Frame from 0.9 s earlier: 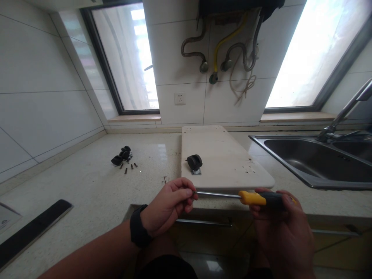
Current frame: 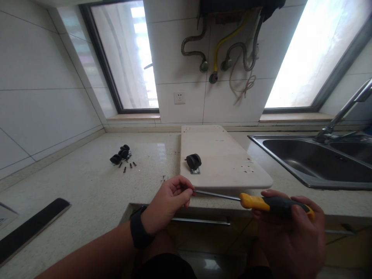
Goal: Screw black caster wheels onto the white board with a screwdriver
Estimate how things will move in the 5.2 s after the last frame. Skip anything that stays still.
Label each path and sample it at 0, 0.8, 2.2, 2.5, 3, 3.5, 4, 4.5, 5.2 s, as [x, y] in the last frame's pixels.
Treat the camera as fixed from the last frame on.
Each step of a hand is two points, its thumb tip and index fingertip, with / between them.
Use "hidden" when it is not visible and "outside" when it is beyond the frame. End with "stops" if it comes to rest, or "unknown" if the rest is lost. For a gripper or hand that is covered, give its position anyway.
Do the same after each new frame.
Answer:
yellow and black screwdriver: [250, 201] [256, 194] [212, 157] [211, 157] [210, 159] [201, 158] [191, 151] [192, 151] [191, 157]
small screw: [194, 191] [198, 179] [184, 174] [183, 175] [187, 173] [184, 173] [184, 173] [185, 175] [184, 179]
left hand: [195, 190]/[193, 190] [179, 174]/[182, 176] [185, 188]/[186, 180] [185, 188]/[186, 180] [185, 187]/[186, 179] [185, 187]/[186, 179] [184, 186]/[186, 178] [185, 188]/[186, 179] [186, 190]/[186, 181]
right hand: [288, 204]/[297, 201] [294, 200]/[316, 196] [229, 142]/[237, 131] [228, 139]/[235, 130] [224, 143]/[231, 132] [207, 146]/[212, 130] [194, 139]/[184, 122] [198, 136]/[186, 118] [194, 142]/[187, 131]

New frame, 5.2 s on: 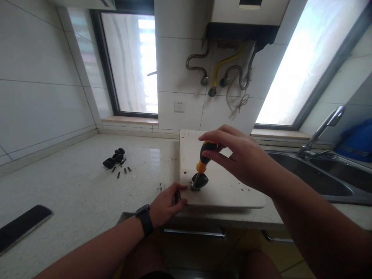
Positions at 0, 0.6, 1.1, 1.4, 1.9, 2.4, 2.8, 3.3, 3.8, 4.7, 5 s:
right hand: [205, 152]/[198, 141] [204, 151]/[194, 131] [206, 154]/[189, 130] [199, 155]/[194, 145] [199, 157]/[195, 144] [197, 156]/[202, 148] [196, 157]/[196, 149] [198, 156]/[197, 152] [196, 158]/[204, 156] [198, 158]/[198, 153] [204, 165]/[188, 148]

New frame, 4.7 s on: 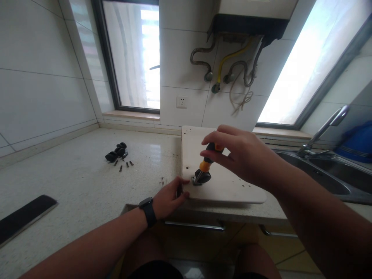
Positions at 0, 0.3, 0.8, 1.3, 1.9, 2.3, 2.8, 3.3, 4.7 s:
right hand: [204, 152]/[203, 147] [210, 158]/[194, 141] [211, 149]/[199, 141] [213, 157]/[199, 144] [211, 152]/[205, 146] [212, 152]/[207, 140] [203, 151]/[214, 143] [202, 155]/[212, 148] [199, 153]/[215, 151]

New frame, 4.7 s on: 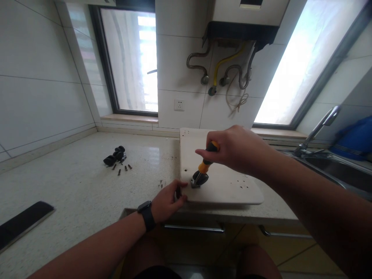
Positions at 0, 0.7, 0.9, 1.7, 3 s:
right hand: [196, 155]/[211, 152] [203, 162]/[202, 150] [206, 162]/[203, 156] [198, 161]/[206, 152] [206, 164]/[198, 155]

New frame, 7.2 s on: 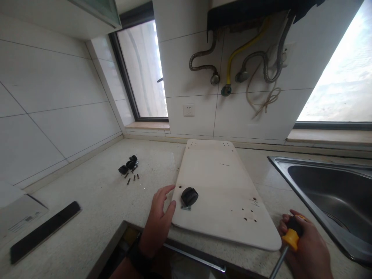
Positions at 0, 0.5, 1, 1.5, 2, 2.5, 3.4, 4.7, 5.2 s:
yellow and black screwdriver: hidden [294, 238] [305, 257] outside [287, 238] [290, 243] hidden hidden [280, 245]
white board with caster wheel: [220, 184] [222, 184] [230, 195] [227, 196] [215, 183] [212, 181] stops
small screw: hidden hidden hidden hidden hidden hidden hidden [136, 168] [149, 171]
left hand: [173, 200]/[174, 187] [180, 207]/[177, 192] [198, 247]/[188, 218] [200, 227]/[206, 205] [198, 216]/[202, 200] [172, 208]/[176, 197] [133, 176]/[131, 171] [136, 172]/[136, 170] [148, 174]/[147, 171]

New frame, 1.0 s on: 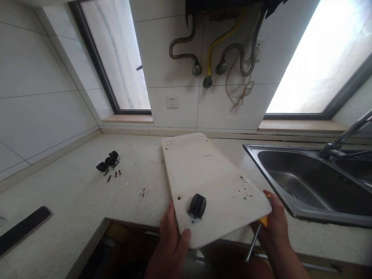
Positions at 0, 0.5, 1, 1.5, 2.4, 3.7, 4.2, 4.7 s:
yellow and black screwdriver: [263, 221] [266, 237] [251, 209] [254, 213] hidden hidden [246, 215] [232, 217]
white board with caster wheel: [208, 180] [205, 181] [196, 171] [193, 169] stops
small screw: hidden hidden hidden hidden hidden [117, 164] [129, 166] [168, 205]
left hand: [179, 229]/[171, 205] [180, 211]/[186, 191] [179, 202]/[183, 187] [155, 199]/[159, 188] [113, 172]/[111, 168] [117, 168]/[117, 166] [128, 169]/[127, 165] [166, 204]/[166, 200]
right hand: [268, 194]/[263, 191] [260, 207]/[270, 199] [244, 182]/[249, 179] [252, 192]/[250, 190] unknown

